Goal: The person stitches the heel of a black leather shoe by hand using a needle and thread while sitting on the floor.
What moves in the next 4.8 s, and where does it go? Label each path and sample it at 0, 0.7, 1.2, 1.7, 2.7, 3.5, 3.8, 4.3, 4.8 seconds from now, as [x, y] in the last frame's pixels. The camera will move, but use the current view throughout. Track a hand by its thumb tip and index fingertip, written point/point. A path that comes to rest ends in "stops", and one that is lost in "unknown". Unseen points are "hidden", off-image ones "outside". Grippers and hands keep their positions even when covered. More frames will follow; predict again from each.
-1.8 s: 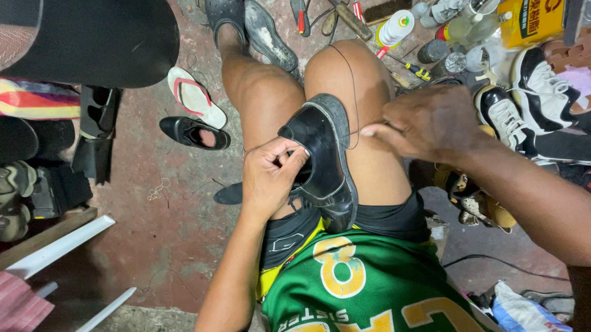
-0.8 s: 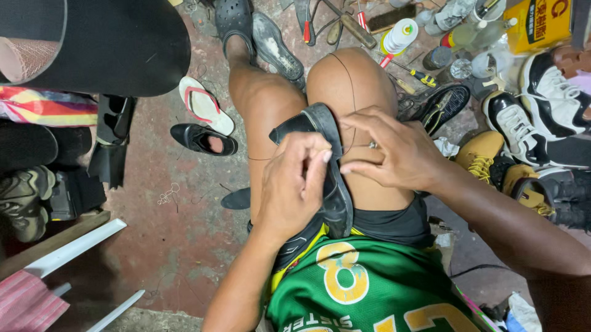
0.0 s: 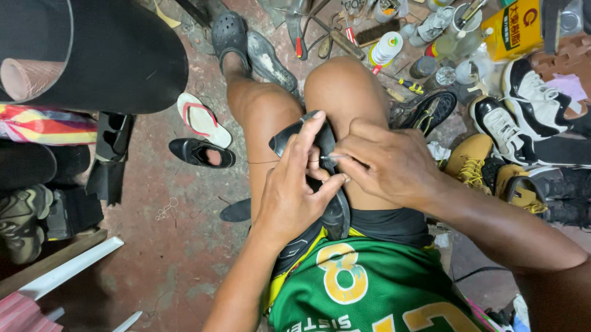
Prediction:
black leather shoe: [325, 171] [324, 167] [326, 166] [319, 165] [317, 168] [311, 162] [321, 167] [317, 166] [317, 163]
wooden-handled stitching awl: [331, 158] [370, 168] [360, 160] [359, 157] [356, 151] [358, 147] [370, 127] [372, 132] [383, 142]
black thread: [319, 161] [363, 122] [333, 162] [354, 110] [346, 148] [336, 144] [351, 148] [347, 156] [350, 153]
left hand: [344, 179]/[318, 112] [324, 164]/[291, 110] [349, 176]/[335, 115] [344, 178]/[315, 111] [295, 170]/[286, 178] [276, 164]/[274, 154] [297, 169]/[289, 172] [285, 159]/[275, 177] [293, 165]/[293, 165]
right hand: [338, 164]/[343, 153] [350, 186]/[350, 162] [341, 173]/[342, 157] [485, 17]/[489, 18] [321, 179]/[330, 122] [340, 183]/[347, 99] [376, 171]/[364, 101] [351, 151]/[347, 145] [352, 160]/[350, 123]

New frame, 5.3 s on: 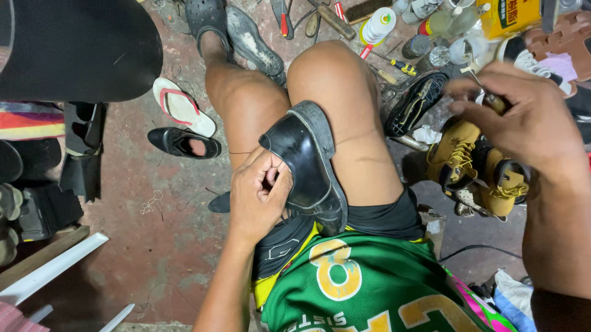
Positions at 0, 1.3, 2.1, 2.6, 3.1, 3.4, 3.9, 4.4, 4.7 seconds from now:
black leather shoe: [310, 166] [299, 161] [309, 162] [306, 162] [302, 164] [300, 164] [293, 158] [294, 157] [301, 160]
wooden-handled stitching awl: [489, 98] [332, 143] [378, 143] [352, 143] [320, 138] [322, 138] [311, 137] [324, 133] [343, 130]
black thread: [369, 135] [365, 120] [335, 138] [235, 150] stops
left hand: [287, 169]/[282, 175] [283, 173]/[263, 197] [310, 153]/[298, 151] [303, 154]/[294, 148] [302, 155]/[289, 164] [303, 155]/[283, 171] [297, 158]/[278, 174] [297, 154]/[278, 169] [287, 166]/[272, 169]
right hand: [439, 122]/[437, 105] [308, 132]/[320, 143] [369, 144]/[357, 134] [349, 147]/[329, 131] [350, 168]/[327, 138] [341, 143]/[333, 135] [320, 143]/[338, 131] [306, 140]/[323, 128] [325, 139]/[336, 130]

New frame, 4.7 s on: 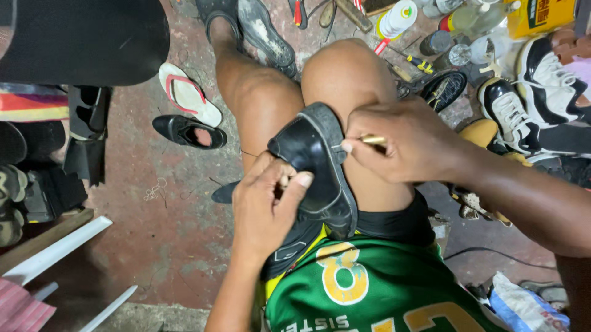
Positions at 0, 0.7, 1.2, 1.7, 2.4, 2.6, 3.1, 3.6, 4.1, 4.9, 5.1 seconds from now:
black leather shoe: [319, 168] [325, 168] [321, 168] [320, 169] [323, 168] [323, 168] [326, 166] [330, 168] [333, 155] [338, 178] [342, 179]
wooden-handled stitching awl: [368, 140] [360, 146] [345, 146] [343, 147] [345, 147] [349, 143] [365, 129] [411, 111] [400, 136] [403, 157] [417, 156]
black thread: [249, 153] [249, 167] [264, 162] [264, 163] [264, 159] [264, 154] [264, 152] [374, 132] [375, 138] [363, 158] [368, 157]
left hand: [304, 174]/[288, 176] [287, 154]/[296, 167] [296, 161]/[299, 168] [298, 164]/[293, 178] [298, 168]/[298, 175] [301, 166]/[300, 176] [302, 162]/[292, 179] [295, 158]/[300, 154] [372, 155]/[368, 131] [328, 130]/[325, 131] [332, 144]/[330, 131]
right hand: [347, 149]/[360, 140] [366, 152]/[361, 142] [365, 157]/[359, 148] [369, 161]/[355, 150] [346, 162]/[359, 146] [343, 158]/[370, 140] [344, 154]/[391, 136] [393, 126]/[434, 124] [383, 145]/[419, 135] [377, 164]/[383, 159] [387, 169]/[394, 165]

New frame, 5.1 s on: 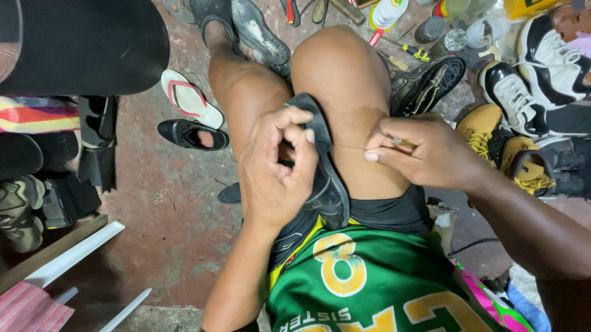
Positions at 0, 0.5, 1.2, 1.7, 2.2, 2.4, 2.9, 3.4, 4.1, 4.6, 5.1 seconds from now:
black leather shoe: [319, 166] [322, 160] [315, 147] [310, 155] [309, 158] [308, 156] [303, 155] [303, 155] [305, 155] [312, 152] [310, 157]
wooden-handled stitching awl: [397, 141] [367, 136] [383, 113] [373, 130] [366, 126] [362, 135] [350, 137] [344, 131] [353, 137] [351, 128] [395, 129]
black thread: [349, 146] [321, 151] [355, 88] [355, 85] [349, 87] [350, 85] [357, 79] [358, 79] [359, 73] [367, 72] [350, 139]
left hand: [307, 133]/[303, 119] [343, 158]/[322, 87] [339, 150]/[294, 75] [264, 166]/[262, 149] [281, 161]/[273, 161] [282, 158]/[273, 161] [247, 158]/[259, 160] [267, 164]/[244, 188] [257, 167]/[253, 155] [293, 157]/[291, 161] [284, 162]/[283, 156]
right hand: [369, 156]/[376, 152] [341, 151]/[348, 140] [411, 109]/[405, 93] [373, 123]/[355, 107] [379, 118]/[369, 93] [371, 129]/[359, 106] [317, 170]/[319, 100] [301, 160]/[305, 100] [326, 168]/[326, 84] [327, 165]/[328, 90] [363, 134]/[372, 135]

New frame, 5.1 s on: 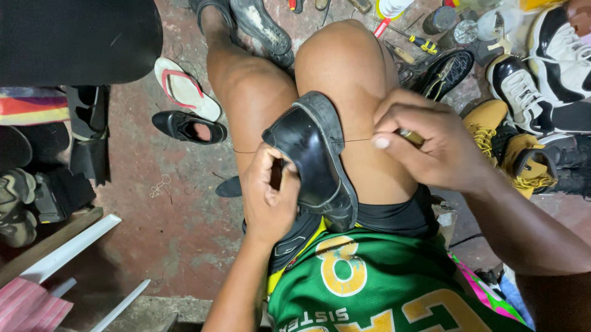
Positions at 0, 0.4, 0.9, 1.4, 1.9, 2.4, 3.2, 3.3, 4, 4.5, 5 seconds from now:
black leather shoe: [317, 160] [315, 161] [309, 164] [318, 166] [319, 168] [315, 155] [311, 154] [309, 153] [304, 156] stops
wooden-handled stitching awl: [408, 136] [366, 117] hidden hidden hidden [341, 131] [332, 125] [332, 127] [323, 134] [336, 128] [351, 122]
black thread: [356, 140] [362, 71] [332, 84] [368, 116] [371, 122] [360, 102] [360, 102] [360, 102] [360, 102] [360, 102] [357, 97]
left hand: [289, 166]/[289, 159] [296, 162]/[290, 167] [295, 167]/[283, 178] [320, 161]/[296, 173] [313, 161]/[306, 158] [311, 155]/[305, 151] [309, 150]/[290, 168] [307, 151]/[292, 163] [304, 157]/[283, 174] [280, 163]/[280, 155] [254, 170]/[249, 157]
right hand: [374, 140]/[383, 141] [347, 119]/[352, 136] [302, 132]/[318, 140] [456, 82]/[441, 96] [437, 132]/[420, 126] [368, 140]/[341, 125] [366, 148]/[341, 126] [361, 138]/[347, 124] [334, 138]/[342, 123] [332, 134]/[340, 124] [337, 129]/[341, 122]

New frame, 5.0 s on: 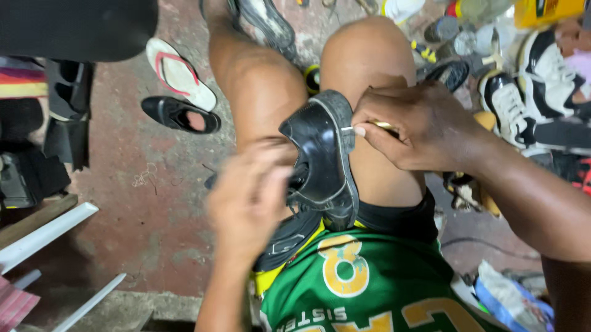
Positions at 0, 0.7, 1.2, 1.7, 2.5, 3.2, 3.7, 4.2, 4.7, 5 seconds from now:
black leather shoe: [323, 159] [323, 158] [328, 162] [324, 160] [325, 159] [340, 157] [356, 175] [346, 168] [344, 172] [343, 172]
wooden-handled stitching awl: [374, 125] [348, 131] [350, 137] [361, 130] [379, 118] [418, 126] [377, 120] [403, 118] [395, 107] [386, 122]
black thread: [370, 98] [367, 90] [368, 98] [369, 99] [253, 151] [371, 132] [359, 132] [337, 127] [342, 125] [332, 129]
left hand: [268, 170]/[265, 157] [281, 149]/[294, 151] [305, 149]/[302, 171] [298, 156]/[299, 162] [305, 149]/[303, 162] [378, 143]/[370, 126] [362, 138]/[357, 131] [340, 125]/[337, 122] [331, 121]/[331, 121] [330, 129]/[326, 118]
right hand: [359, 132]/[363, 125] [363, 143]/[365, 133] [378, 147]/[369, 137] [368, 146]/[369, 132] [365, 142]/[414, 112] [396, 137]/[444, 122] [384, 135]/[428, 122] [361, 135]/[360, 101] [370, 117]/[375, 115] [362, 141]/[368, 119]

